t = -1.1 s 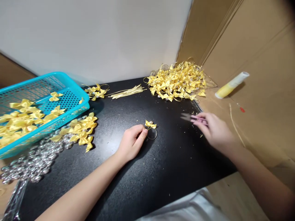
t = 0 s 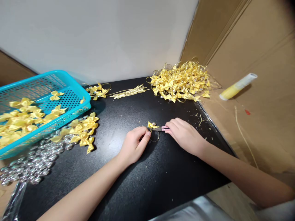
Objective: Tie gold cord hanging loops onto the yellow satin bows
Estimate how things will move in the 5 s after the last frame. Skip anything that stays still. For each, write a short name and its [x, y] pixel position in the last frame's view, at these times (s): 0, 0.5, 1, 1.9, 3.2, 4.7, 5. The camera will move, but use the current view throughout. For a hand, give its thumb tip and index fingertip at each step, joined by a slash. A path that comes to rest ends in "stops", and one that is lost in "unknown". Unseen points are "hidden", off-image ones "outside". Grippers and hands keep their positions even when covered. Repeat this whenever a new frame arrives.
pink thread snips: [162, 128] [207, 110] [211, 113] stops
piece of gold cord: hidden [138, 122] [132, 119] stops
left hand: [150, 132]/[146, 142] [136, 121]/[133, 127] [128, 131]/[134, 120] [151, 130]/[147, 125] [144, 131]/[146, 133] [148, 131]/[146, 132] [148, 132]/[147, 132]
right hand: [164, 130]/[166, 131] [207, 112]/[210, 112] [172, 126]/[174, 121] [150, 124]/[152, 127] [155, 128]/[159, 134] [153, 128]/[154, 131] [151, 130]/[149, 131]

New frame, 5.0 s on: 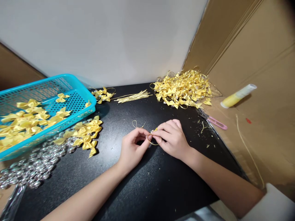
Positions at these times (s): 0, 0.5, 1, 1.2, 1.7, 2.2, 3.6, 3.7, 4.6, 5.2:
right hand: [155, 135]/[153, 136] [153, 134]/[154, 137] [153, 134]/[155, 137] [153, 133]/[155, 138] [154, 136]/[158, 137] [158, 134]/[164, 142] [155, 136]/[156, 136] [155, 135]/[155, 137] [155, 139]/[154, 132] [157, 135]/[153, 135]

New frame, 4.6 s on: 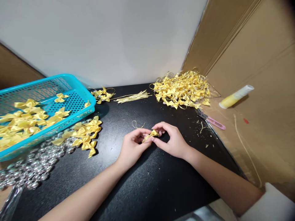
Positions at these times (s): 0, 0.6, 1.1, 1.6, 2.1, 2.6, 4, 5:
yellow satin bow with bell and loop: [152, 135] [152, 136] [152, 135] [152, 133] [153, 130] [187, 76] hidden hidden
left hand: [154, 140]/[153, 135] [153, 139]/[151, 136] [152, 140]/[151, 136] [149, 134]/[146, 131] [151, 134]/[148, 132] [150, 134]/[148, 135] [159, 161]/[162, 164] [156, 151]/[159, 152]
right hand: [154, 139]/[154, 132] [156, 135]/[153, 135] [156, 134]/[152, 133] [155, 134]/[156, 133] [158, 127]/[158, 126] [186, 76]/[189, 76] [144, 127]/[143, 125] [149, 121]/[151, 122]

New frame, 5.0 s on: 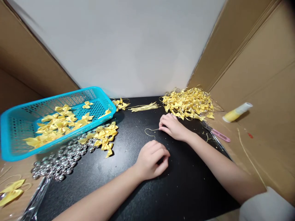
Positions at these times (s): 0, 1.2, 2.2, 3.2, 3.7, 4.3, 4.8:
piece of gold cord: [150, 131] [160, 136] [163, 140] [164, 143] [162, 143] [166, 139] [167, 137]
left hand: [166, 156]/[169, 156] [154, 134]/[162, 135] [161, 142]/[160, 147] [159, 148]/[159, 155] [158, 146]/[158, 153] [161, 141]/[162, 148] [161, 140]/[162, 144]
right hand: [159, 128]/[161, 130] [164, 141]/[164, 144] [162, 143]/[163, 145] [164, 139]/[166, 143] [166, 140]/[165, 140] [167, 136]/[167, 140] [169, 133]/[169, 137]

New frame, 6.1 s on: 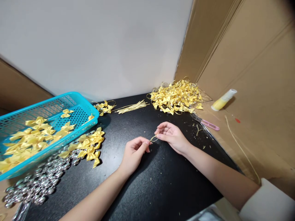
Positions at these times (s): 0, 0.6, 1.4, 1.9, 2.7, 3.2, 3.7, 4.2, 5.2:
left hand: [150, 141]/[150, 147] [156, 147]/[158, 145] [157, 148]/[153, 153] [158, 146]/[156, 149] [156, 144]/[156, 147] [150, 141]/[150, 136] [156, 145]/[155, 134] [155, 140]/[153, 145] [154, 140]/[153, 145]
right hand: [156, 137]/[159, 129] [156, 137]/[159, 131] [157, 139]/[160, 131] [156, 139]/[158, 133] [154, 140]/[153, 141] [154, 138]/[154, 140] [155, 137]/[155, 139] [155, 136]/[155, 138] [155, 143]/[155, 133]

